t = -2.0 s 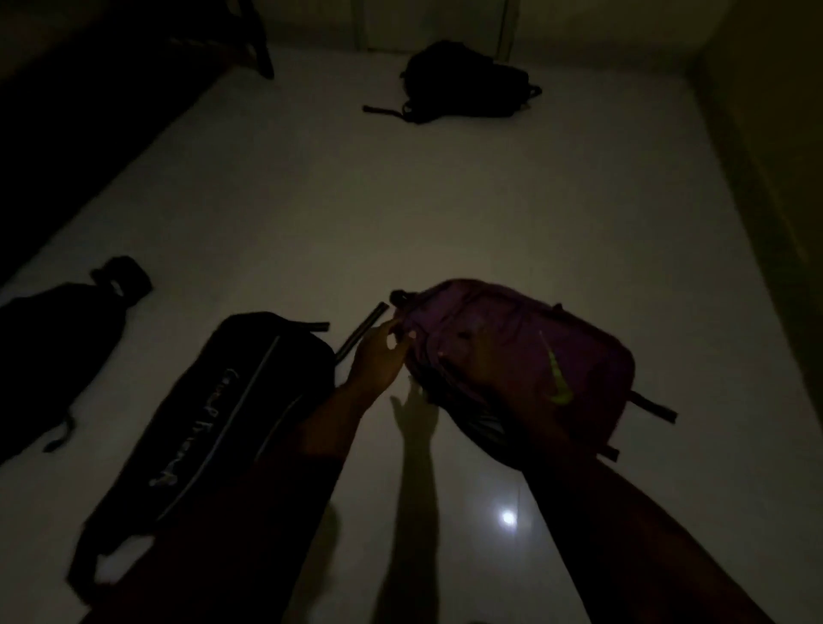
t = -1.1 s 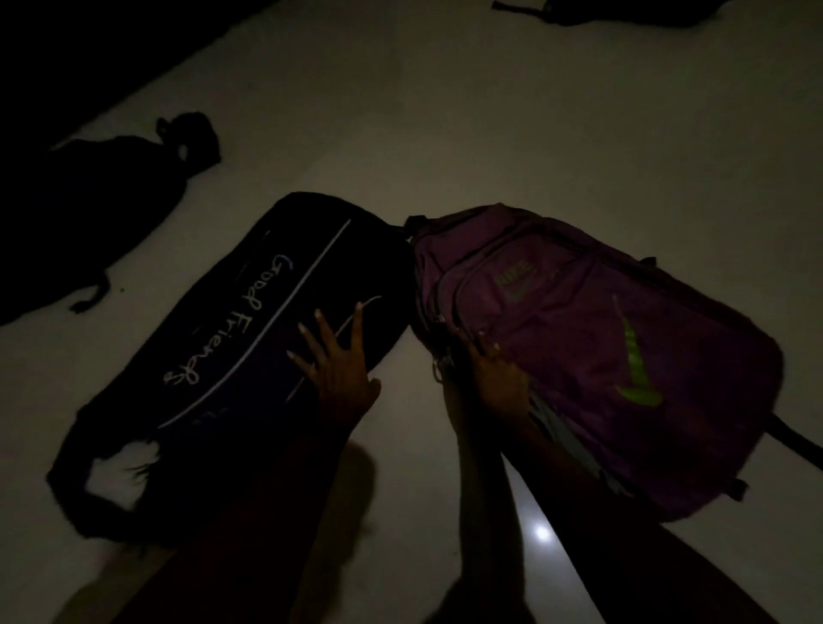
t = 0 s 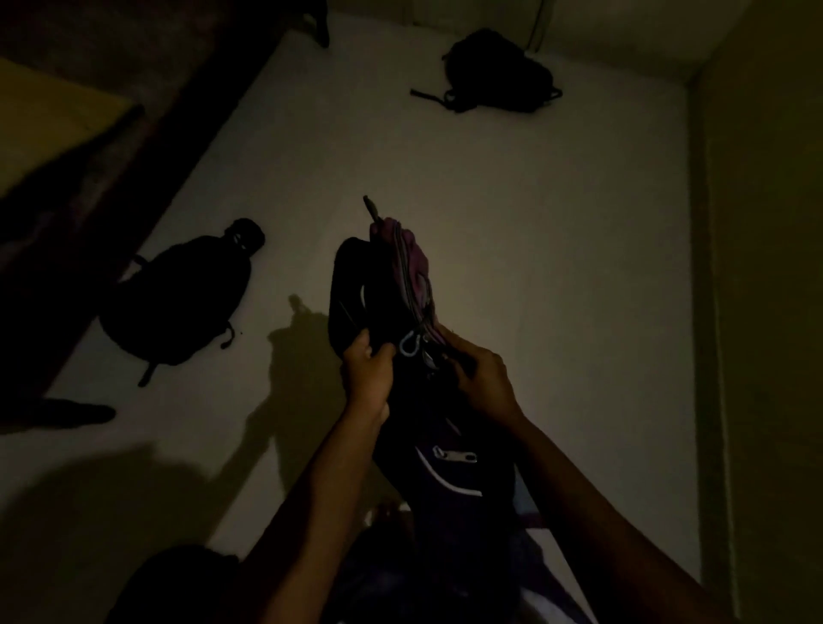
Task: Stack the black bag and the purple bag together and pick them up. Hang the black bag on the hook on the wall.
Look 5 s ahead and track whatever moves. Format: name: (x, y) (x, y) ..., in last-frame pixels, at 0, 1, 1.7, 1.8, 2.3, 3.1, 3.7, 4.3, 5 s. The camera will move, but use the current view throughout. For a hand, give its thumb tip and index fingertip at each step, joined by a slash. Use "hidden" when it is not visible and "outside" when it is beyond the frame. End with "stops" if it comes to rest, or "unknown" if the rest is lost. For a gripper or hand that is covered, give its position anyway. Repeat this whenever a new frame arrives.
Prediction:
purple Nike backpack: (414, 296) (655, 47) outside outside outside outside stops
black "Good Friends" backpack: (411, 412) (575, 184) (687, 75) (694, 79) (734, 42) outside outside outside outside
left hand: (392, 347)/(385, 324) (636, 50)/(628, 45) outside outside outside outside outside outside outside
right hand: (451, 359)/(443, 327) (683, 71)/(682, 54) outside outside outside outside outside outside outside

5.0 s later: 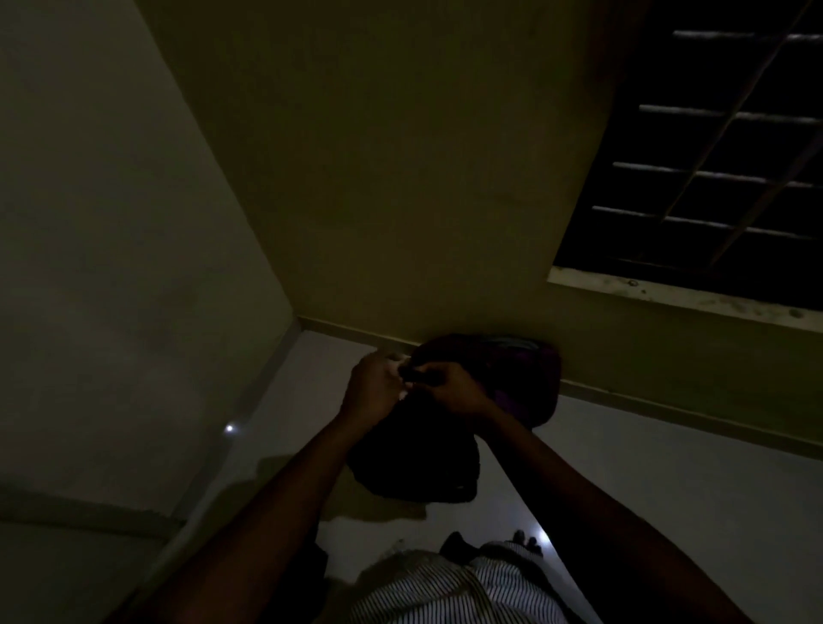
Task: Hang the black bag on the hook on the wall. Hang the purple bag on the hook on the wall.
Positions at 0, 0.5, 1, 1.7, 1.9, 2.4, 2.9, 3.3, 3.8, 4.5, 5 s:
black "Good Friends" backpack: (418, 448) (460, 372) (485, 137) outside outside outside outside outside outside (525, 133) (525, 133)
left hand: (400, 377)/(407, 364) (436, 220)/(444, 239) outside outside unknown
right hand: (409, 379)/(410, 377) (462, 223)/(460, 227) outside outside unknown

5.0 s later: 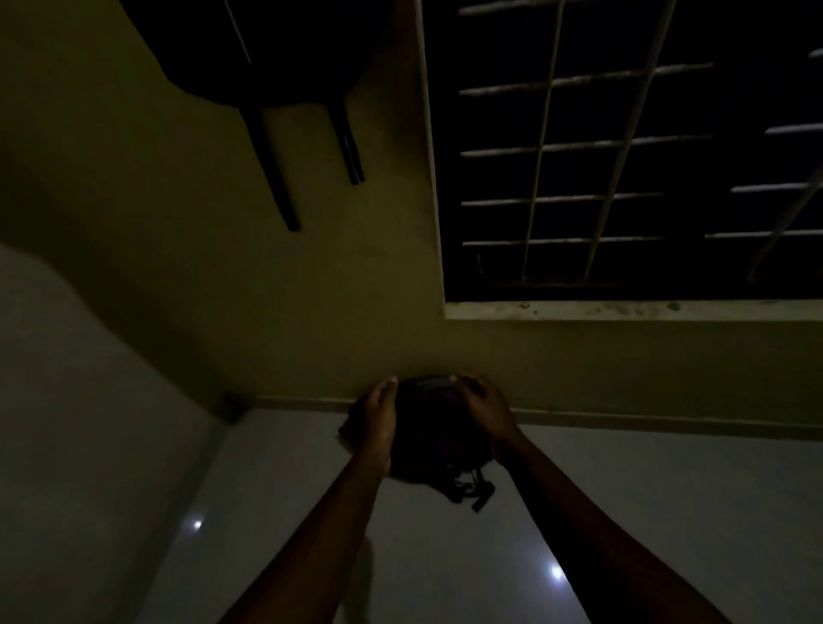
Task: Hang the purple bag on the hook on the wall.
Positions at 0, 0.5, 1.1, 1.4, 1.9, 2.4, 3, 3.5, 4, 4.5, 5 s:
purple Nike backpack: (431, 434) (397, 422) (399, 430) (383, 422) (402, 433) (457, 570) outside outside outside outside outside
left hand: (394, 376)/(398, 378) (376, 385)/(379, 386) (383, 397)/(382, 414) (386, 393)/(386, 397) (399, 427)/(400, 412) (442, 491)/(456, 464) (408, 604)/(402, 556) outside/(390, 623) outside (259, 548)/(260, 524) outside
right hand: (443, 378)/(439, 379) (398, 394)/(403, 380) (403, 420)/(408, 421) (397, 427)/(406, 424) (395, 417)/(406, 423) (453, 445)/(465, 463) outside outside outside (281, 522)/(277, 528) outside

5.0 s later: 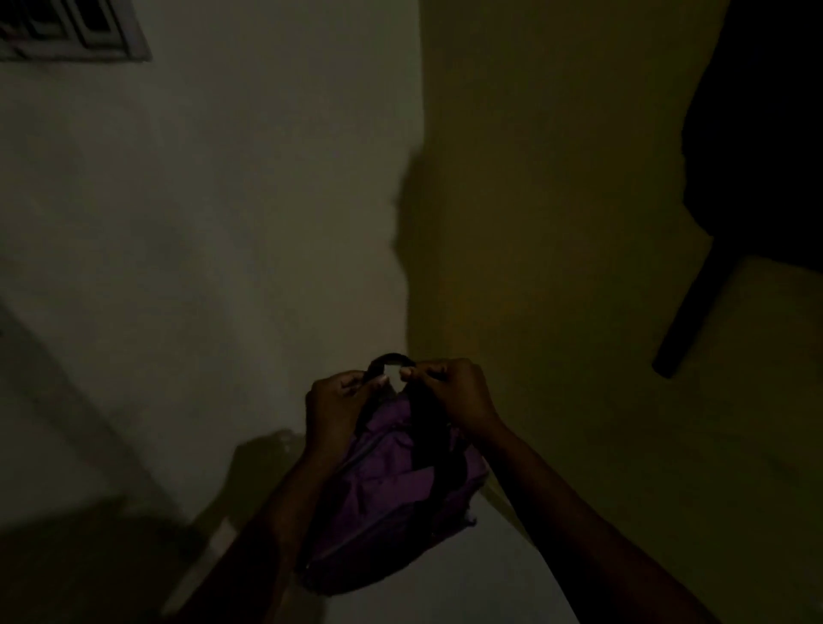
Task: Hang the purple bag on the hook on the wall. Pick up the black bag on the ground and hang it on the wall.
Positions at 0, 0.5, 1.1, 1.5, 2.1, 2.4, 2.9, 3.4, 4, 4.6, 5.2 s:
purple Nike backpack: (392, 489) (333, 232) (293, 22) outside outside outside outside outside outside stops
left hand: (383, 369)/(381, 372) (275, 113)/(281, 115) outside outside outside outside outside outside (166, 350)/(178, 326) outside outside
right hand: (400, 365)/(400, 359) (315, 116)/(313, 119) outside outside outside outside outside outside (292, 286)/(302, 286) outside outside

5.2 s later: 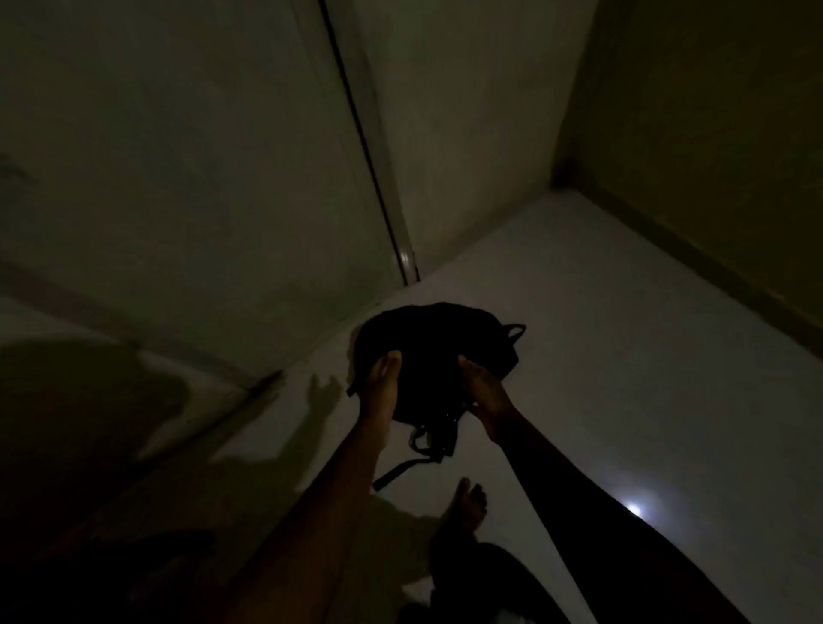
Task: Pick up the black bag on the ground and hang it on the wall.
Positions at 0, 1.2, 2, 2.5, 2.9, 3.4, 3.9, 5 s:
plain black backpack: hidden (439, 356) (437, 362) (455, 335) (493, 342) (504, 330) (571, 229) outside
left hand: (399, 353)/(398, 351) (461, 354)/(455, 350) (430, 339)/(430, 329) (445, 267)/(455, 279) (472, 287)/(464, 293) (507, 287)/(495, 282) (563, 161)/(559, 154) outside
right hand: (463, 362)/(453, 369) (450, 364)/(452, 368) (450, 306)/(463, 302) (456, 280)/(462, 279) (494, 310)/(482, 317) (543, 276)/(544, 267) (603, 126)/(600, 136) outside

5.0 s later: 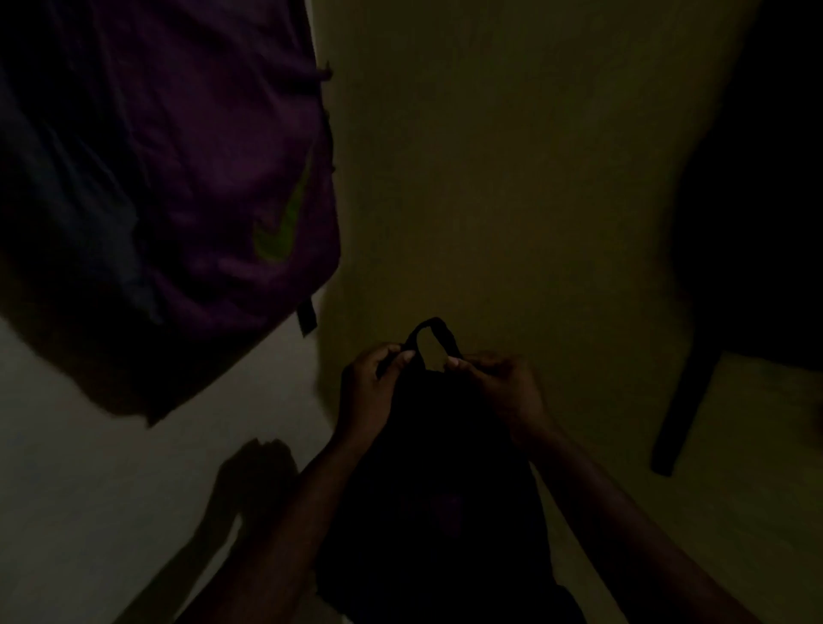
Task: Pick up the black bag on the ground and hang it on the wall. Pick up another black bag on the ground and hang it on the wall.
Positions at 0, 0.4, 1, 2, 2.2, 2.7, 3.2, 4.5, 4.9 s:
plain black backpack: (437, 515) (462, 289) (484, 78) (491, 3) (486, 22) (491, 52) (466, 105) hidden hidden
left hand: (407, 342)/(410, 343) (431, 137)/(429, 135) outside outside outside outside (485, 62)/(485, 73) unknown
right hand: (450, 354)/(444, 358) (474, 143)/(477, 146) outside outside outside outside (655, 12)/(615, 46) unknown

